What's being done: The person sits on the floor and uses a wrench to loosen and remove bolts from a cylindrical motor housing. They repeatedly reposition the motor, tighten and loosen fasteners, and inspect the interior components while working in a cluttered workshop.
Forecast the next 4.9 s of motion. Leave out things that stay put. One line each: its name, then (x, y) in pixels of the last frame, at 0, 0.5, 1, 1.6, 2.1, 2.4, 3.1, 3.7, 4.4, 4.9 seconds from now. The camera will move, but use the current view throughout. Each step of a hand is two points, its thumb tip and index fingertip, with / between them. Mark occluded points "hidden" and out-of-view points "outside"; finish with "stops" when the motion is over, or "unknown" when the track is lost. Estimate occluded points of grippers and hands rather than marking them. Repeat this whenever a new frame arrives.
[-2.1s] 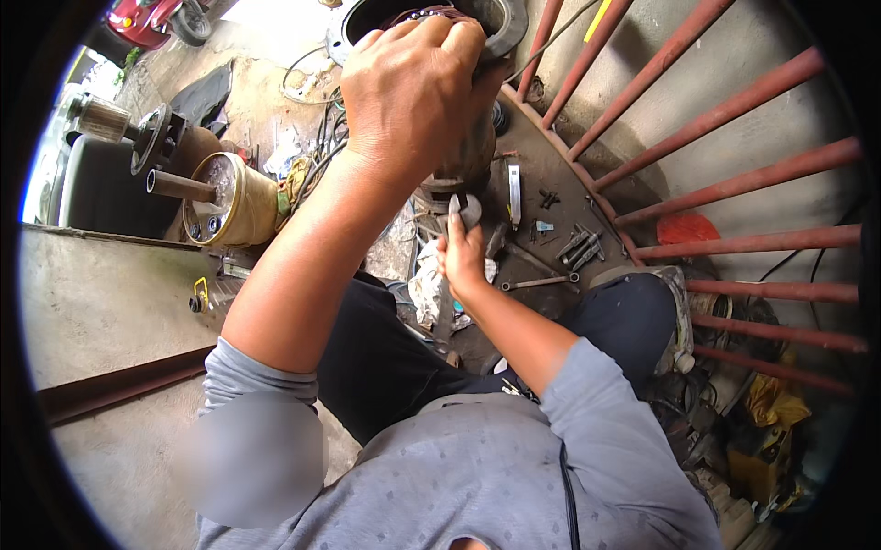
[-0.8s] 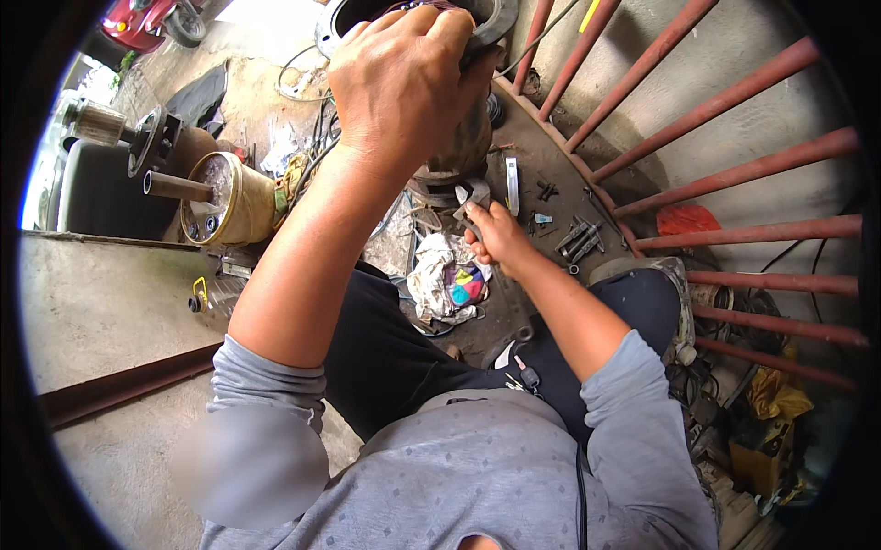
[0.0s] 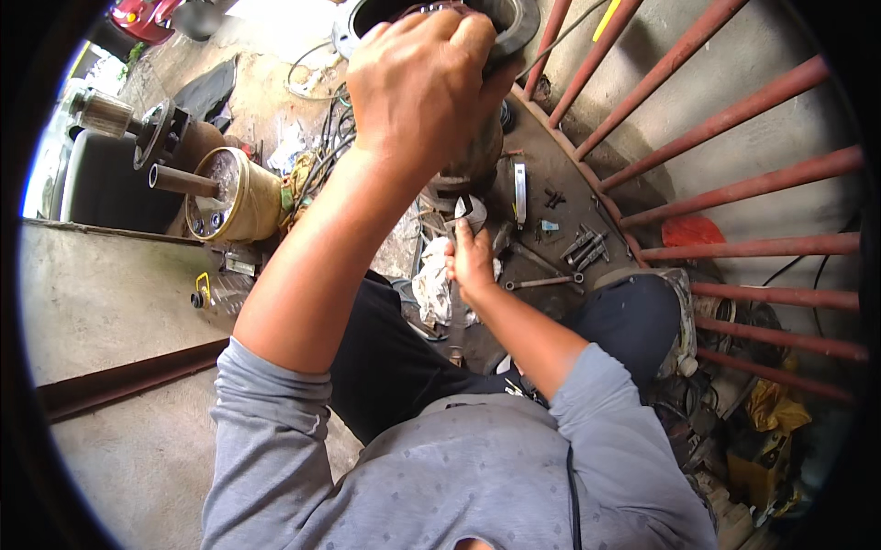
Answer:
adjustable steel wrench: (460, 254) (520, 214) (456, 253) (524, 219) (433, 251) (492, 282) (622, 243) (607, 240) stops
left hand: (512, 67)/(492, 34) (504, 69)/(480, 44) (510, 68)/(490, 37) (510, 63)/(490, 32) (510, 69)/(489, 43) (504, 115)/(491, 73) (466, 179)/(485, 179) (471, 180)/(483, 191) stops
right hand: (459, 218)/(460, 231) (487, 195)/(498, 213) (455, 220)/(457, 234) (486, 196)/(492, 215) (445, 208)/(446, 219) (496, 226)/(492, 236) (646, 183)/(637, 191) (619, 177)/(612, 187) (616, 178)/(610, 188) (612, 178)/(608, 189)

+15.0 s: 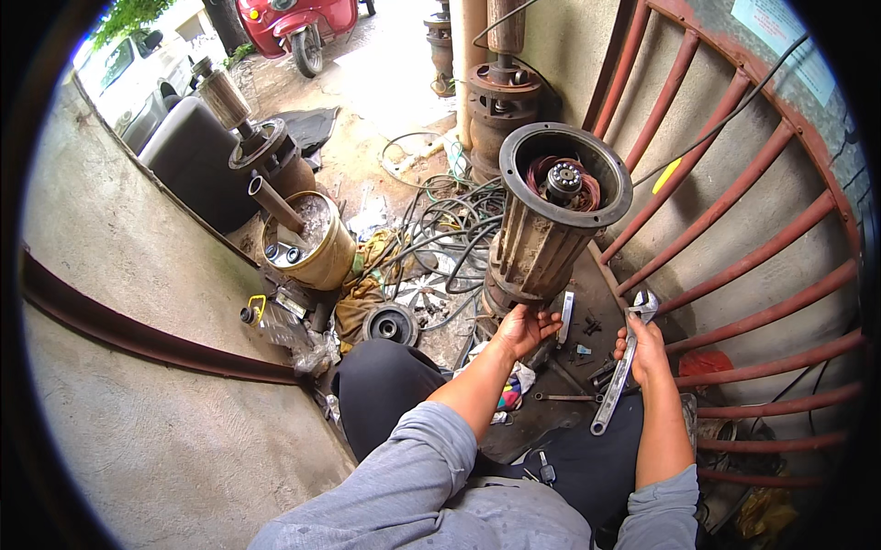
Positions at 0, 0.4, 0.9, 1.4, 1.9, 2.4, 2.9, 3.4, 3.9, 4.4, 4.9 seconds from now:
adjustable steel wrench: (625, 363) (625, 363) (625, 363) (625, 362) (624, 363) (625, 362) (623, 362) (622, 363) (633, 359) (663, 368) (670, 344)
small dark bolt: (532, 312) (532, 312) (533, 311) (533, 311) (532, 312) (532, 311) (531, 312) (532, 312) (552, 316) (567, 319) (579, 321)
left hand: (532, 294)/(542, 306) (529, 294)/(542, 306) (533, 293)/(547, 305) (531, 294)/(545, 302) (532, 295)/(541, 307) (535, 295)/(539, 311) (533, 296)/(539, 311) (535, 296)/(539, 308) (541, 324)/(545, 335) (552, 363)/(551, 364) (572, 330)/(567, 327)
right hand: (632, 313)/(631, 320) (632, 313)/(631, 321) (632, 313)/(631, 321) (631, 312)/(631, 321) (630, 313)/(631, 321) (628, 313)/(630, 320) (628, 313)/(629, 321) (628, 313)/(629, 321) (647, 309)/(643, 316) (702, 322)/(689, 328) (695, 320)/(676, 331)

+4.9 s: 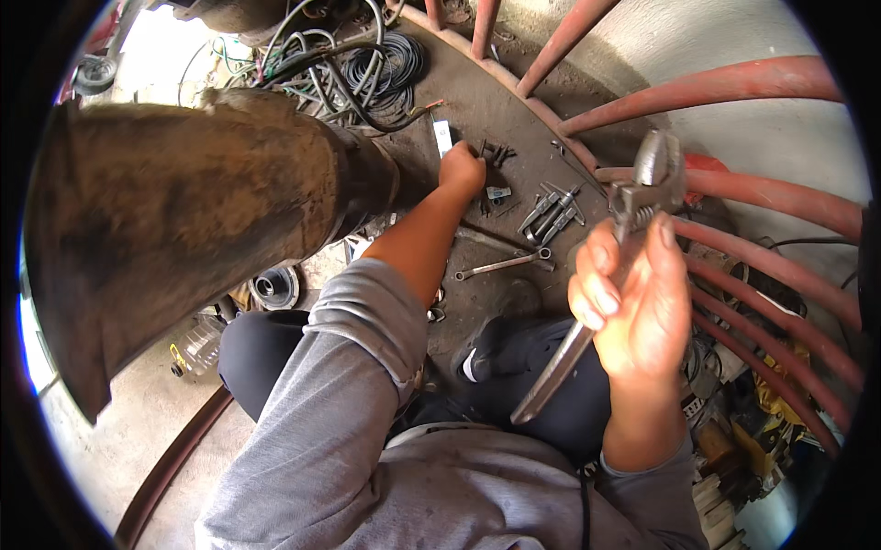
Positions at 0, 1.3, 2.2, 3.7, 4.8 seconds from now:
adjustable steel wrench: (610, 282) (560, 304) (518, 290) (428, 293) (429, 268)
cylindrical motor housing: (200, 206) (200, 206) (200, 213) (185, 238) (185, 238)
right hand: (675, 211)/(623, 246) (630, 188)/(601, 197) (538, 181)/(522, 190) (373, 242)/(385, 249) (372, 230)/(390, 240)

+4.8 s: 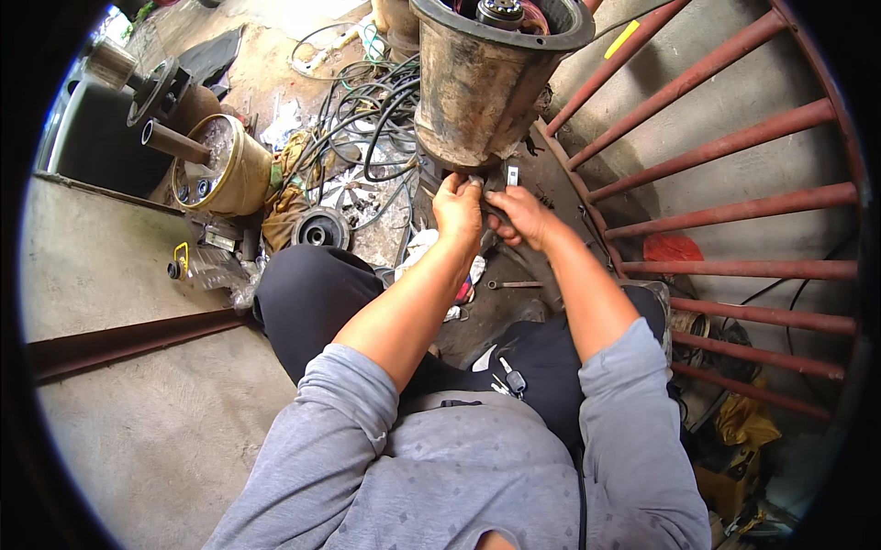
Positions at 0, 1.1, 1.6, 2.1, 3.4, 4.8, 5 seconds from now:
adjustable steel wrench: (513, 234) (491, 249) (470, 261) (506, 244) (514, 243) (515, 233) (530, 216)
left hand: (477, 179)/(473, 171) (521, 77)/(533, 20) (523, 72)/(525, 20) (521, 74)/(525, 19) (524, 75)/(527, 23) (526, 75)/(520, 30) (523, 80)/(513, 36)
right hand: (487, 194)/(491, 208) (474, 198)/(467, 213) (475, 217)/(460, 233) (489, 198)/(483, 215) (490, 201)/(492, 212) (490, 199)/(491, 211) (495, 193)/(502, 209)

